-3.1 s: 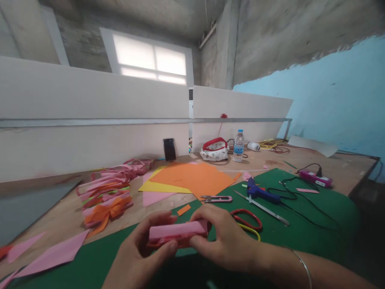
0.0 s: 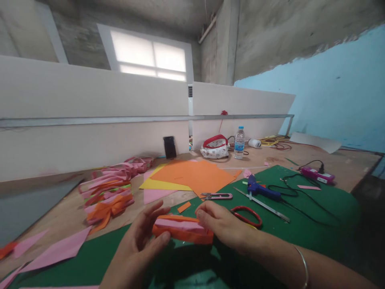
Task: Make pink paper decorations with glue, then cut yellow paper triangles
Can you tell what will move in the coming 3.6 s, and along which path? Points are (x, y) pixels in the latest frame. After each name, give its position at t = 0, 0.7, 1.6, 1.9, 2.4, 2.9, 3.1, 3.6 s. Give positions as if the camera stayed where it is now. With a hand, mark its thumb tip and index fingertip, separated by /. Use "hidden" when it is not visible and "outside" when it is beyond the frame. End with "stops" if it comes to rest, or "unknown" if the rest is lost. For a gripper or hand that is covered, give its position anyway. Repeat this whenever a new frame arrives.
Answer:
pink paper bag with orange trim: (183, 230) (177, 230) (192, 226) (190, 217) (164, 186) (137, 196) (130, 202) (134, 208)
left hand: (173, 222)/(162, 203) (178, 236)/(164, 207) (189, 264)/(165, 206) (164, 280)/(171, 201) (89, 194)/(106, 186) (140, 203)/(143, 203) (156, 230)/(166, 222) (165, 245)/(179, 230)
right hand: (194, 214)/(197, 220) (190, 240)/(192, 241) (182, 219)/(178, 218) (177, 224)/(158, 220) (136, 174)/(135, 180) (111, 190)/(110, 183) (103, 200)/(102, 192) (108, 206)/(107, 199)

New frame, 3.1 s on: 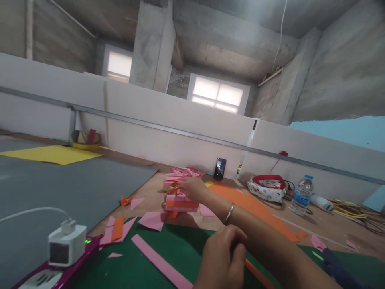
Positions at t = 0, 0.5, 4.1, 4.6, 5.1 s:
left hand: (236, 247)/(247, 245) (245, 270)/(258, 264) unknown

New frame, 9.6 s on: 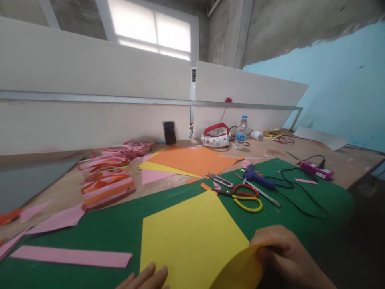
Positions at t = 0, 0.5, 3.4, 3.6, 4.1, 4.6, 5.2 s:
yellow paper sheet: (194, 242) (192, 252) (180, 199) (181, 199) (181, 199) (180, 201) (165, 223)
right hand: (256, 253)/(250, 263) (235, 233)/(244, 249) (201, 159)/(206, 166) (204, 158)/(209, 165) (203, 158)/(208, 165) (202, 159)/(207, 167) (191, 187)/(192, 182)

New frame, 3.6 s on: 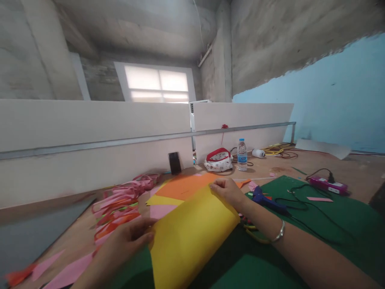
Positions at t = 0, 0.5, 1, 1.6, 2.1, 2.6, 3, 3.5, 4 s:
yellow paper sheet: (191, 234) (191, 235) (191, 237) (177, 268) (180, 277) (200, 260) (202, 265) (194, 267) (189, 278)
left hand: (158, 233)/(161, 228) (153, 231)/(156, 213) (154, 229)/(155, 218) (140, 257)/(144, 248) unknown
right hand: (208, 186)/(215, 193) (208, 187)/(214, 193) (208, 188)/(213, 196) (200, 219)/(201, 213) (201, 223)/(202, 218) (201, 224)/(203, 220) (205, 217)/(208, 222) (205, 222)/(204, 221) (202, 226)/(204, 219)

